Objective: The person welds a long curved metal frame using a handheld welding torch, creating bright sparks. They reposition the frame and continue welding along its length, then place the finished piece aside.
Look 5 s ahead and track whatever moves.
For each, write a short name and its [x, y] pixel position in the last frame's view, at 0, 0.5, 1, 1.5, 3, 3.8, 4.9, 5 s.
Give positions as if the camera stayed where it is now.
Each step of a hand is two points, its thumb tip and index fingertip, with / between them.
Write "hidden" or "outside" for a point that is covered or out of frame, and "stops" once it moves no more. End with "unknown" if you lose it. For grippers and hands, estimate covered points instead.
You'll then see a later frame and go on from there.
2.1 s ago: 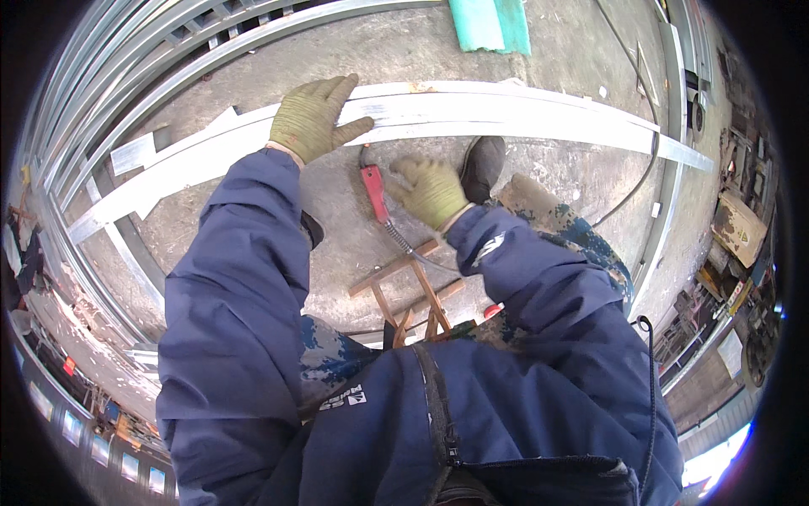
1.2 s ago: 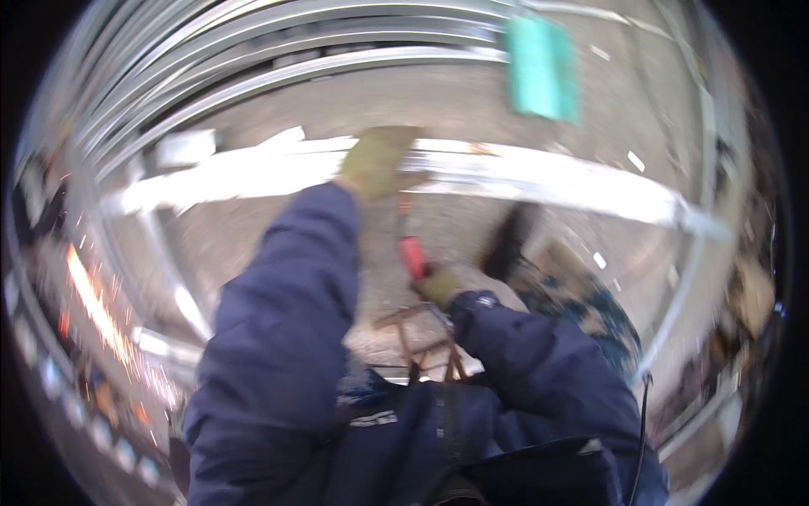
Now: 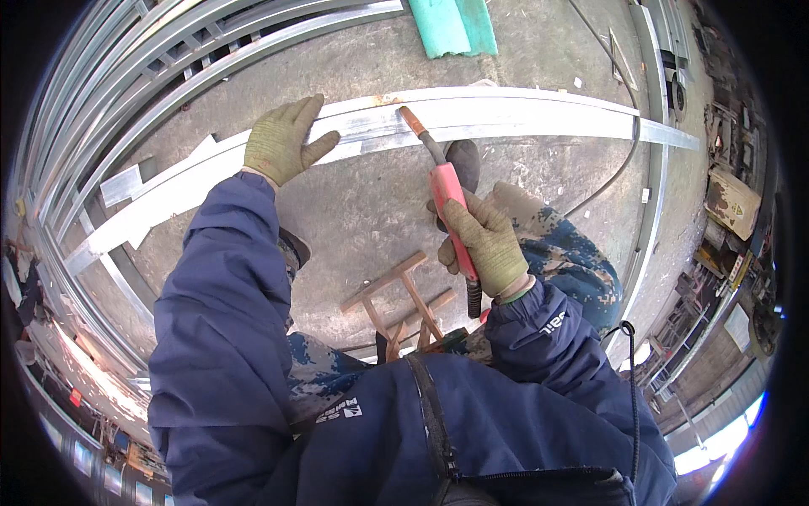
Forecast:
red-handled welding torch: [446, 182] [436, 178] [434, 178] [432, 178] [429, 205] [428, 205] [466, 222] [464, 222]
left hand: [333, 135]/[316, 96] [335, 137]/[317, 96] [334, 137]/[318, 97] [324, 136]/[313, 95] [314, 132]/[311, 99] [328, 137]/[312, 104] [327, 157]/[340, 111] [327, 157]/[342, 112]
right hand: [450, 202]/[435, 199] [439, 200]/[428, 201] [434, 200]/[426, 196] [431, 199]/[425, 189] [432, 227]/[428, 215] [429, 228]/[424, 216] [458, 259]/[460, 225] [458, 256]/[458, 225]

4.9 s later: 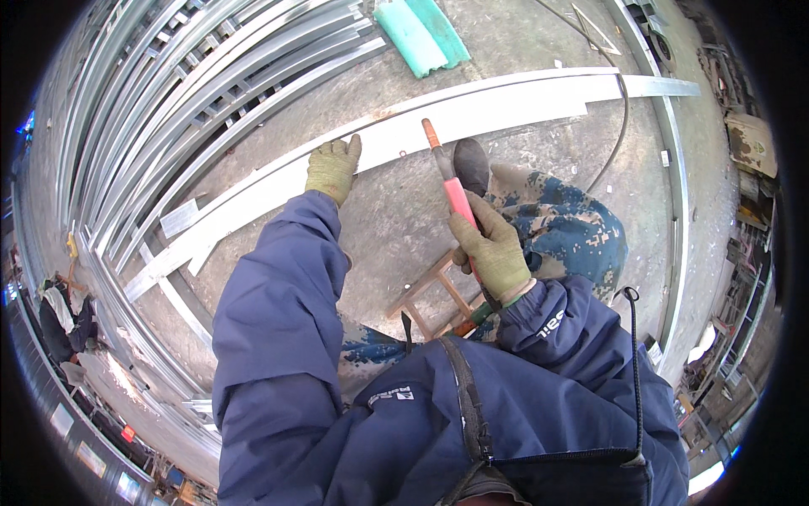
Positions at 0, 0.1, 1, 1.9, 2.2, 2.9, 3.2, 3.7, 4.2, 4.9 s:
red-handled welding torch: [455, 192] [453, 192] [449, 180] [438, 184] [447, 178] [440, 188] [439, 186] stops
left hand: [350, 175]/[353, 136] [349, 174]/[355, 137] [348, 155]/[347, 132] [368, 161]/[345, 119] [374, 161]/[344, 122] [371, 165]/[344, 128] [370, 164]/[348, 127] [364, 165]/[337, 126] [363, 164]/[336, 125] [354, 168]/[332, 128]
right hand: [451, 221]/[456, 200] [450, 219]/[454, 199] [446, 203]/[449, 188] [438, 203]/[435, 189] [447, 197]/[442, 189] [440, 200]/[438, 198] [441, 199]/[438, 199] [438, 201]/[436, 205] stops

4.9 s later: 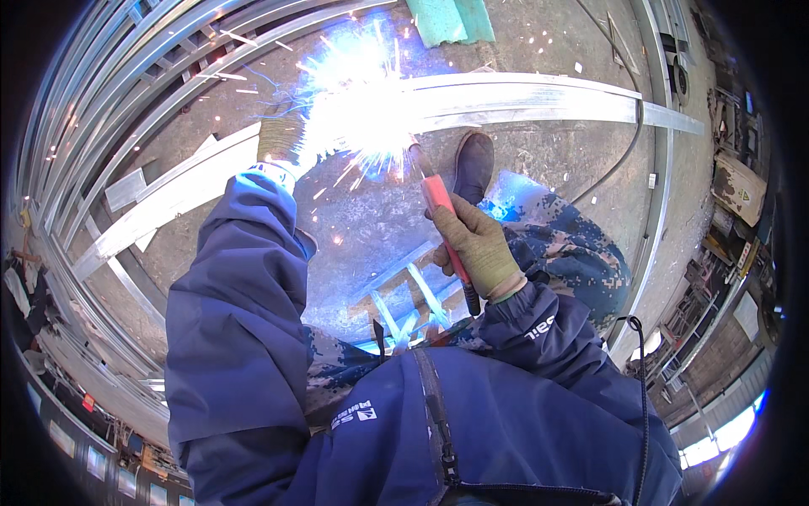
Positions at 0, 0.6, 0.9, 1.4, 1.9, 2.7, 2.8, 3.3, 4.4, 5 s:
red-handled welding torch: [436, 192] [436, 175] [435, 172] [431, 167] [429, 167] [449, 193] [449, 190] [441, 182] stops
left hand: [334, 141]/[314, 91] [347, 140]/[322, 88] [347, 140]/[321, 89] [339, 136]/[317, 89] [343, 142]/[317, 89] [472, 257]/[431, 191] [469, 250]/[432, 190] [465, 242]/[424, 184] stops
right hand: [438, 209]/[430, 206] [438, 192]/[431, 185] [440, 189]/[432, 181] [432, 184]/[427, 180] [432, 186]/[424, 182] [450, 209]/[438, 200] [451, 206]/[438, 196] [445, 201]/[434, 191] [443, 202]/[432, 196] [442, 199]/[432, 189]

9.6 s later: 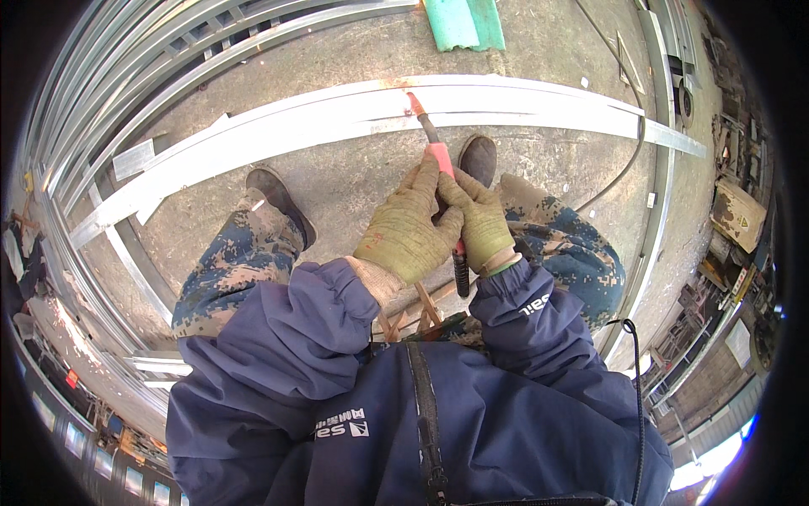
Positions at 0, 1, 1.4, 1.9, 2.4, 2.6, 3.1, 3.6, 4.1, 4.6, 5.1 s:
red-handled welding torch: [440, 157] [436, 154] [440, 153] [439, 152] [438, 152] [458, 146] [468, 200] [456, 192] [448, 181] [446, 177] [444, 173]
left hand: [459, 214]/[426, 160] [453, 210]/[422, 160] [454, 210]/[424, 157] [451, 209]/[422, 156] [451, 207]/[424, 153] [455, 201]/[430, 145] [346, 139]/[343, 87] [338, 137]/[350, 100] [336, 115]/[335, 85] [449, 236]/[429, 180] [452, 230]/[431, 174]
right hand: [443, 178]/[432, 170] [439, 174]/[428, 169] [441, 173]/[431, 166] [440, 171]/[431, 164] [439, 167]/[430, 160] [456, 165]/[449, 153] [467, 227]/[467, 200] [457, 218]/[452, 193] [447, 203]/[440, 189] [445, 194]/[434, 189] [445, 190]/[434, 184]

